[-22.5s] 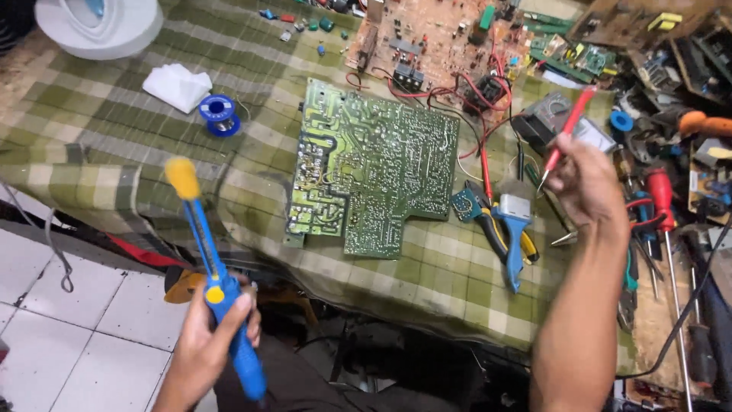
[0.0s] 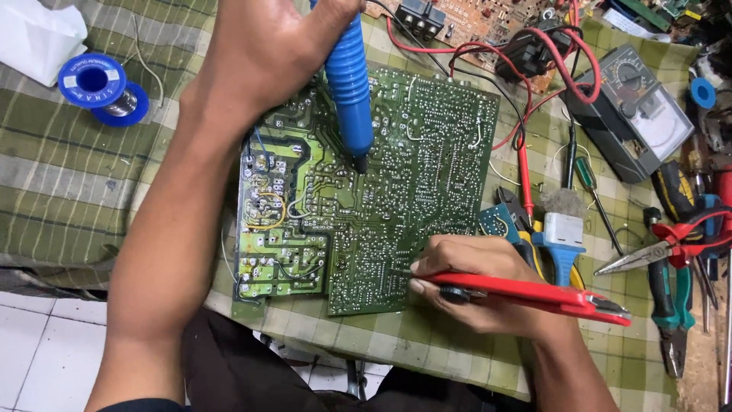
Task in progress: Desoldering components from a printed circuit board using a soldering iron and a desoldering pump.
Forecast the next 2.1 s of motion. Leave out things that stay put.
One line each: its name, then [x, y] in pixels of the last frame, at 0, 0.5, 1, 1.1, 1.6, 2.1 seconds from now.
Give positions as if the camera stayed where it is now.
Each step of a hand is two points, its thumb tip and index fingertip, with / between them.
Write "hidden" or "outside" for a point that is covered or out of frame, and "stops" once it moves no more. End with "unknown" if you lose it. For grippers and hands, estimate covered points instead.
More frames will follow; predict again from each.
right hand: [414, 283]/[425, 283] [415, 283]/[430, 285] [424, 288]/[436, 289] [423, 289]/[435, 290] [433, 293]/[444, 293] [426, 298]/[442, 296]

